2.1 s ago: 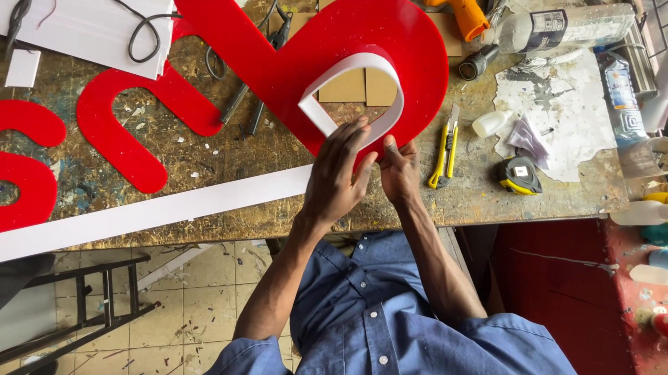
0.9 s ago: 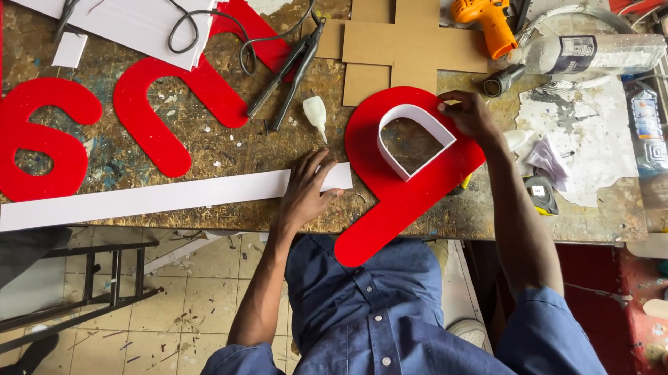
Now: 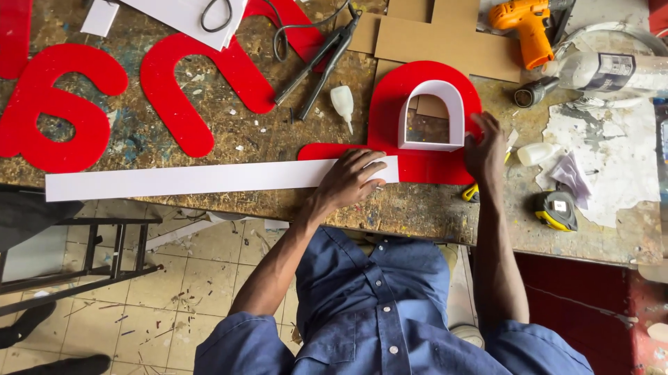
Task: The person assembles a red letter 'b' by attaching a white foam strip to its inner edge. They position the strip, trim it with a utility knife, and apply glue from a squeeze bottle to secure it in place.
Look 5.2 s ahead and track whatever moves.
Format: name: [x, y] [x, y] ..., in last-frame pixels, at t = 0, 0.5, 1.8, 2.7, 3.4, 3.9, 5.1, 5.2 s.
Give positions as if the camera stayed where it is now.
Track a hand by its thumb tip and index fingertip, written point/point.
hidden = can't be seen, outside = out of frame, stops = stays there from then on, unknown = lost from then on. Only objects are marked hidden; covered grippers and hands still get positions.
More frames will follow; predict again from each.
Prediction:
red acrylic letter b with white inner rim: [407, 162] [401, 167] [377, 146] stops
long white foam strip: hidden hidden outside [144, 26] [140, 22] [126, 22] [210, 18] [206, 35]
left hand: [384, 182]/[385, 166] [372, 162]/[371, 159] [214, 43]/[213, 23] [254, 94]/[252, 94] [242, 87]/[243, 82] [257, 98]/[275, 71] [331, 90]/[337, 56] [315, 93]/[323, 85]
right hand: [467, 135]/[471, 114] [444, 152]/[446, 125] [368, 109]/[362, 98] [367, 111]/[362, 107] [365, 112]/[362, 109] [367, 112]/[362, 110] [433, 117]/[424, 97] [427, 128]/[422, 107]

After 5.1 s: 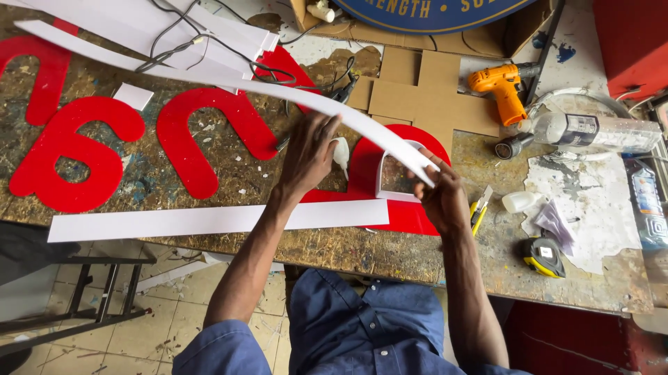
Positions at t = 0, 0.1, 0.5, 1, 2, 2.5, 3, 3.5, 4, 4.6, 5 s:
red acrylic letter b with white inner rim: [371, 190] [371, 190] [371, 190] [371, 190] [371, 190] [371, 190] [400, 196] [426, 201] [436, 203] [433, 185] [431, 179]
shorter white foam strip: [219, 220] [219, 220] [219, 220] [219, 220] [226, 221] [254, 203] [300, 183] [378, 148] stops
long white foam strip: [235, 83] [230, 97] [211, 99] [196, 165] [218, 158] [209, 171] [209, 159] [208, 163] [205, 161] [212, 155] [212, 155]
left hand: [335, 142]/[341, 114] [321, 144]/[328, 138] [373, 205]/[382, 180] [356, 200]/[362, 198] [342, 202]/[351, 200] [328, 198]/[346, 195] [329, 197]/[346, 191] [327, 191]/[345, 186] [316, 184]/[335, 178] [317, 173]/[334, 169] [319, 180]/[339, 174]
right hand: [427, 167]/[419, 150] [422, 177]/[417, 159] [396, 211]/[382, 200] [393, 205]/[387, 190] [375, 229]/[377, 201] [384, 181]/[385, 173] unknown

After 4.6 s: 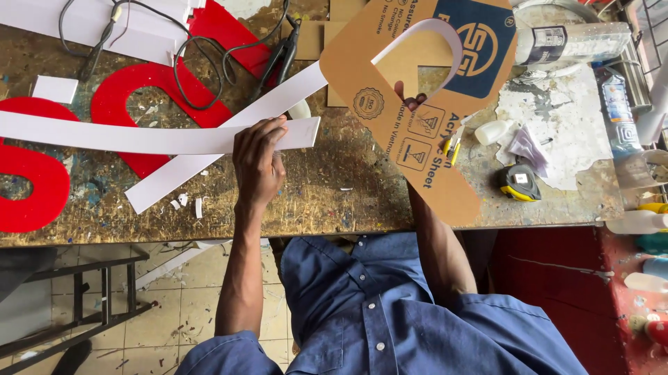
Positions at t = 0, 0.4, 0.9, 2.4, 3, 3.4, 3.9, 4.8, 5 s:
red acrylic letter b with white inner rim: [402, 130] [397, 124] [395, 124] [384, 118] [360, 147] [354, 142] [353, 139] [342, 153] [360, 142]
long white foam strip: [141, 140] [143, 139] [148, 140] [122, 147] [131, 145] [133, 147] [134, 157] [138, 177] [139, 162]
left hand: [271, 139]/[288, 131] [277, 146]/[295, 136] [295, 149]/[302, 139] [263, 133]/[260, 126] [298, 159]/[302, 147] [300, 147]/[305, 143] [296, 159]/[301, 163] [314, 152]/[317, 131] [327, 164]/[327, 132]
right hand: [447, 130]/[439, 122] [441, 137]/[435, 126] [455, 167]/[452, 154] [381, 169]/[382, 170] [379, 180]/[367, 186] [384, 164]/[364, 172] [339, 148]/[332, 135] [333, 142]/[328, 129] [328, 144]/[324, 122]

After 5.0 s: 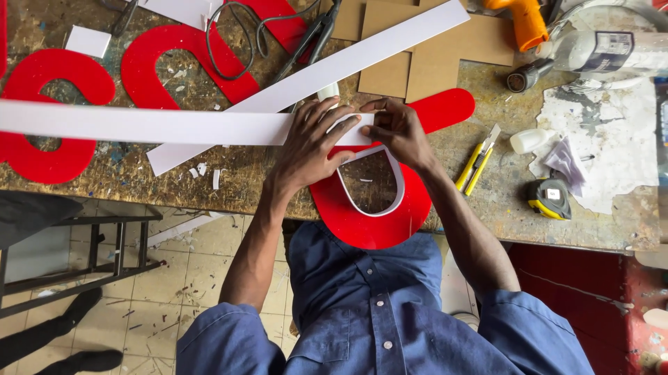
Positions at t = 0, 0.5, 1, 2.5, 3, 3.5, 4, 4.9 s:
long white foam strip: [167, 126] [152, 135] [149, 154] [209, 141] [186, 141] [182, 143] [180, 145] [175, 144]
small translucent glue squeeze bottle: [528, 141] [528, 141] [528, 141] [528, 141] [527, 132] [442, 131] [415, 136] [391, 131]
left hand: [353, 152]/[359, 119] [331, 140]/[337, 135] [319, 142]/[324, 131] [340, 135]/[343, 128] [337, 131]/[347, 122] [342, 135]/[340, 129] stops
right hand: [358, 132]/[357, 108] [365, 151]/[358, 131] [376, 155]/[371, 150] [496, 136]/[499, 126] [513, 134]/[533, 117] [436, 134]/[456, 121] [404, 142]/[419, 119] [386, 137]/[391, 112]

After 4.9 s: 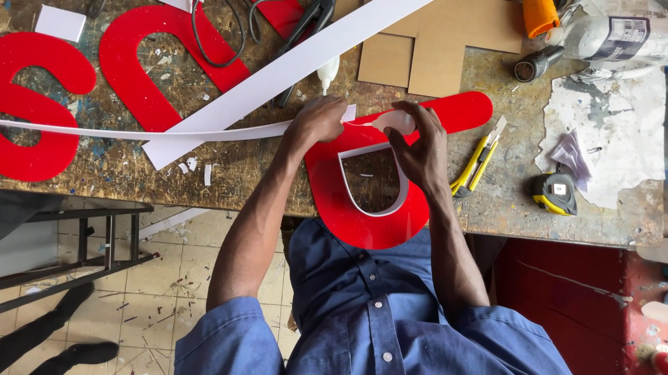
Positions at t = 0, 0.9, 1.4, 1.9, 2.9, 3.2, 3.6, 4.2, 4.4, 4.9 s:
small translucent glue squeeze bottle: [395, 123] [395, 123] [405, 122] [398, 128] [423, 121] [430, 116] [416, 111] [440, 62] stops
yellow utility knife: [478, 161] [478, 161] [478, 161] [478, 161] [478, 161] [478, 161] [478, 161] [478, 161] [478, 161] [491, 138]
right hand: [388, 129]/[394, 102] [388, 129]/[392, 105] [398, 128]/[405, 104] [391, 133]/[397, 110] [414, 125]/[431, 105] [423, 119]/[445, 105] [401, 116]/[412, 104] [437, 77]/[453, 55] [450, 101]/[475, 72] [479, 139]/[490, 122]

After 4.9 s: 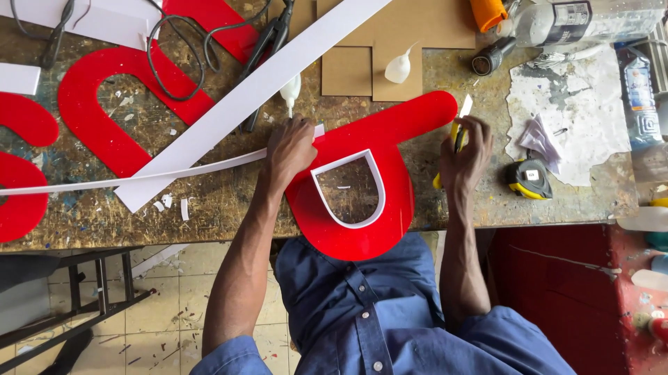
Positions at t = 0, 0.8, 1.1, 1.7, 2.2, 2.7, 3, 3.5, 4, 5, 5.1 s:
red acrylic letter b with white inner rim: [367, 134] [383, 143] [391, 148] [386, 154] [378, 157] [377, 159] [374, 158] [372, 157] [389, 158] stops
long white foam strip: [141, 180] [148, 177] [158, 175] [172, 170] [173, 170] [179, 169] [175, 169] [170, 168] [174, 169] [174, 174] [174, 175]
small translucent glue squeeze bottle: [398, 69] [398, 69] [398, 69] [398, 69] [398, 69] [398, 69] [398, 69] [398, 69] [398, 69] [404, 130] [407, 147]
yellow utility knife: [457, 138] [470, 87] stops
left hand: [307, 146]/[308, 135] [326, 145]/[327, 134] [330, 149]/[335, 137] [342, 154]/[345, 140] [339, 151]/[345, 142] [332, 151]/[339, 145] [319, 151]/[322, 148] stops
right hand: [448, 139]/[455, 121] [404, 138]/[406, 124] [410, 142]/[411, 135] [372, 139]/[369, 131] [362, 136]/[356, 133] [362, 136]/[357, 139] [362, 135]/[357, 140] [360, 135]/[355, 138] [381, 122]/[383, 107] [399, 136]/[408, 112] [396, 153]/[408, 138]

